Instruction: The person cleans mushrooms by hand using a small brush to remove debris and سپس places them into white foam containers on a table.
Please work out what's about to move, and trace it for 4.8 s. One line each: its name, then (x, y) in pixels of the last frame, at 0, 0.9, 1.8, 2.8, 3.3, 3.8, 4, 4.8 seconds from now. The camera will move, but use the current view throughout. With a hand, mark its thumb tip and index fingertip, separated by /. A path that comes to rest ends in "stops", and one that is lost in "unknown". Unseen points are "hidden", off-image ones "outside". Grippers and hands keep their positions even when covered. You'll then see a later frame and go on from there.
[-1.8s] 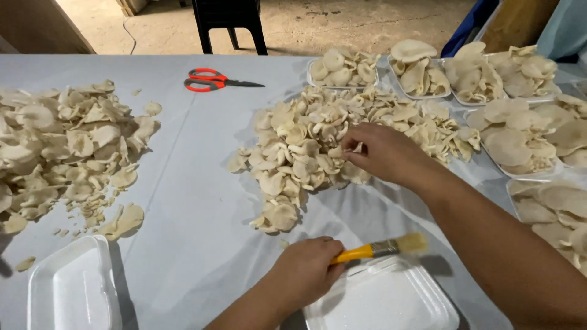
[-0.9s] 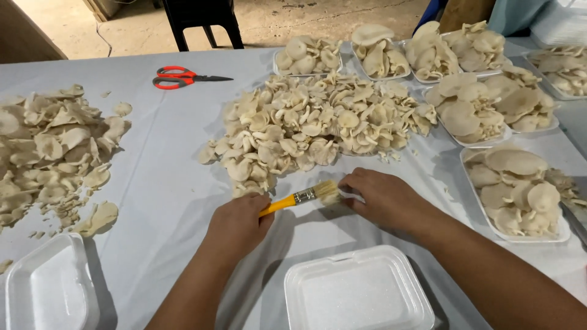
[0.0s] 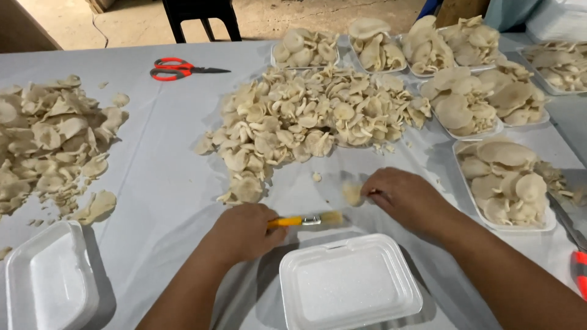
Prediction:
yellow-handled brush: (304, 220) (313, 213) (316, 216) (311, 212) (317, 214) (305, 212) (307, 208) (303, 204)
flat oyster mushroom: (352, 192) (353, 203) (356, 207) (363, 193) (362, 205) (360, 196) (360, 197) (359, 204)
left hand: (284, 231)/(274, 226) (302, 223)/(284, 225) (305, 228)/(285, 231) (299, 224)/(281, 230) (305, 226)/(287, 230) (290, 223)/(280, 221) (296, 220)/(283, 223) (289, 217)/(274, 221)
right hand: (373, 194)/(365, 196) (361, 208)/(361, 200) (364, 208)/(359, 210) (377, 191)/(374, 191) (366, 208)/(359, 207) (371, 197)/(369, 193) (369, 199)/(368, 194) (373, 205)/(368, 204)

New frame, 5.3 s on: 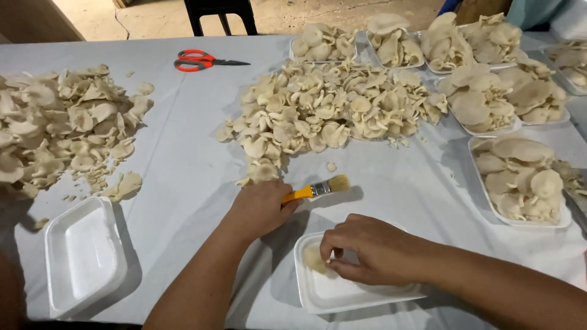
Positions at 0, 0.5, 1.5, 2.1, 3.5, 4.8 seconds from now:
yellow-handled brush: (312, 191) (304, 194) (303, 208) (319, 187) (305, 182) (256, 150)
tiny mushroom piece: (331, 167) (331, 167) (332, 165) (359, 174) (340, 244) (325, 275)
left hand: (299, 201)/(286, 204) (282, 207)/(274, 213) (286, 218)/(274, 222) (310, 201)/(295, 209) (287, 201)/(282, 197) (243, 173)/(241, 178)
right hand: (330, 265)/(331, 266) (347, 257)/(339, 245) (339, 164)/(331, 160) (361, 178)/(353, 174) (349, 244)/(346, 241) (259, 206)/(260, 201)

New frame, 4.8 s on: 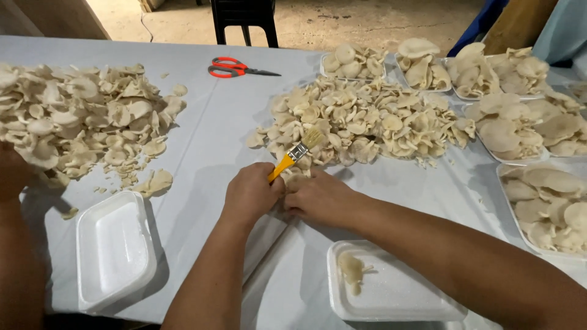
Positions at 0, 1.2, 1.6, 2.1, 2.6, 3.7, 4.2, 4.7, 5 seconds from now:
yellow-handled brush: (292, 158) (347, 206) (338, 203) (346, 210) (338, 205) (333, 216) (335, 213) (337, 211) (338, 209)
tiny oyster mushroom: (289, 207) (386, 197) (398, 195) (385, 207) (384, 203) (369, 262) stops
left hand: (278, 179)/(274, 185) (329, 222)/(325, 217) (319, 215)/(310, 221) (326, 220)/(319, 225) (319, 216)/(311, 220) (322, 227)/(314, 225) (327, 217)/(315, 222) (318, 221)/(313, 218) (321, 225)/(312, 226)
right hand: (289, 213)/(290, 208) (400, 198)/(397, 199) (409, 197)/(403, 197) (396, 207)/(388, 206) (402, 208)/(400, 207) (349, 211)/(353, 208) (262, 191)/(269, 185) (266, 188)/(271, 187) (343, 179)/(337, 178)

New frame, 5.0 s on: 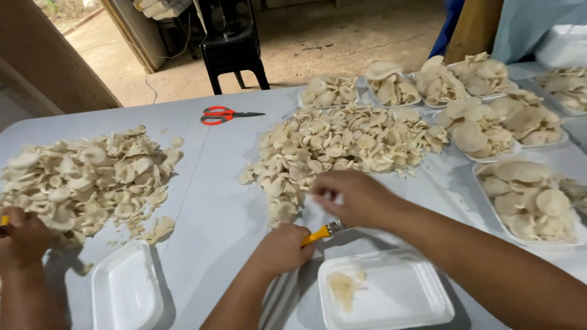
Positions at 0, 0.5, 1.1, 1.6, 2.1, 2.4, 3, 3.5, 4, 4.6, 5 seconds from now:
yellow-handled brush: (326, 230) (332, 206) (341, 218) (344, 223) (335, 223) (344, 224) (343, 223) (337, 224) (347, 227) (339, 221) (337, 220)
small round-capped mushroom: (314, 195) (386, 195) (380, 209) (381, 206) (384, 204) (382, 210) (382, 208) (383, 207) (383, 213) (383, 207) (384, 207)
left hand: (311, 247)/(303, 249) (320, 227)/(309, 234) (326, 235)/(318, 240) (327, 238)/(319, 244) (320, 239)/(315, 242) (330, 239)/(323, 242) (327, 240)/(322, 241) (323, 240)/(318, 240) (333, 244)/(325, 244) (324, 239)/(317, 240) (323, 237)/(317, 238)
right hand: (317, 202)/(312, 202) (395, 196)/(389, 189) (388, 209)/(380, 205) (386, 208)/(381, 203) (393, 207)/(386, 202) (386, 214)/(378, 210) (389, 210)/(382, 205) (392, 209)/(385, 204) (387, 213)/(378, 211) (392, 207)/(385, 203) (393, 207)/(386, 203)

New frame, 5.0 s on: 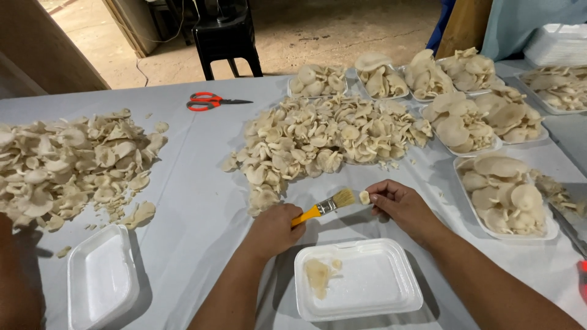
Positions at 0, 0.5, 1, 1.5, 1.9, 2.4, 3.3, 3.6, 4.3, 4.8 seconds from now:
small round-capped mushroom: (365, 197) (364, 202) (363, 203) (362, 201) (362, 200) (335, 249) (315, 295) stops
pale stemmed oyster mushroom: hidden hidden hidden hidden hidden hidden hidden hidden (304, 157) (332, 191)
right hand: (373, 198)/(366, 193) (367, 202)/(363, 199) (368, 203)/(362, 200) (368, 202)/(362, 198) (369, 201)/(363, 197) (344, 253)/(341, 250) (324, 258)/(326, 258) (323, 169)/(323, 163) (303, 160)/(305, 154) (339, 191)/(337, 183)

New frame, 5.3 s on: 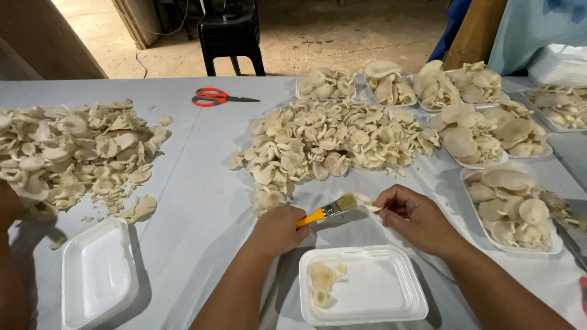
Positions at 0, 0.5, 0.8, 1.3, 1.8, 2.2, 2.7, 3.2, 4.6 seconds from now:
pale stemmed oyster mushroom: (364, 200) (377, 190) (382, 191) (369, 206) (371, 204) (374, 200) (370, 203) (375, 194) (376, 188)
right hand: (383, 215)/(377, 209) (386, 203)/(387, 199) (396, 196)/(395, 190) (379, 208)/(373, 201) (384, 205)/(378, 196) (387, 203)/(383, 194) (382, 205)/(377, 197) (390, 200)/(386, 191) (386, 200)/(390, 193)

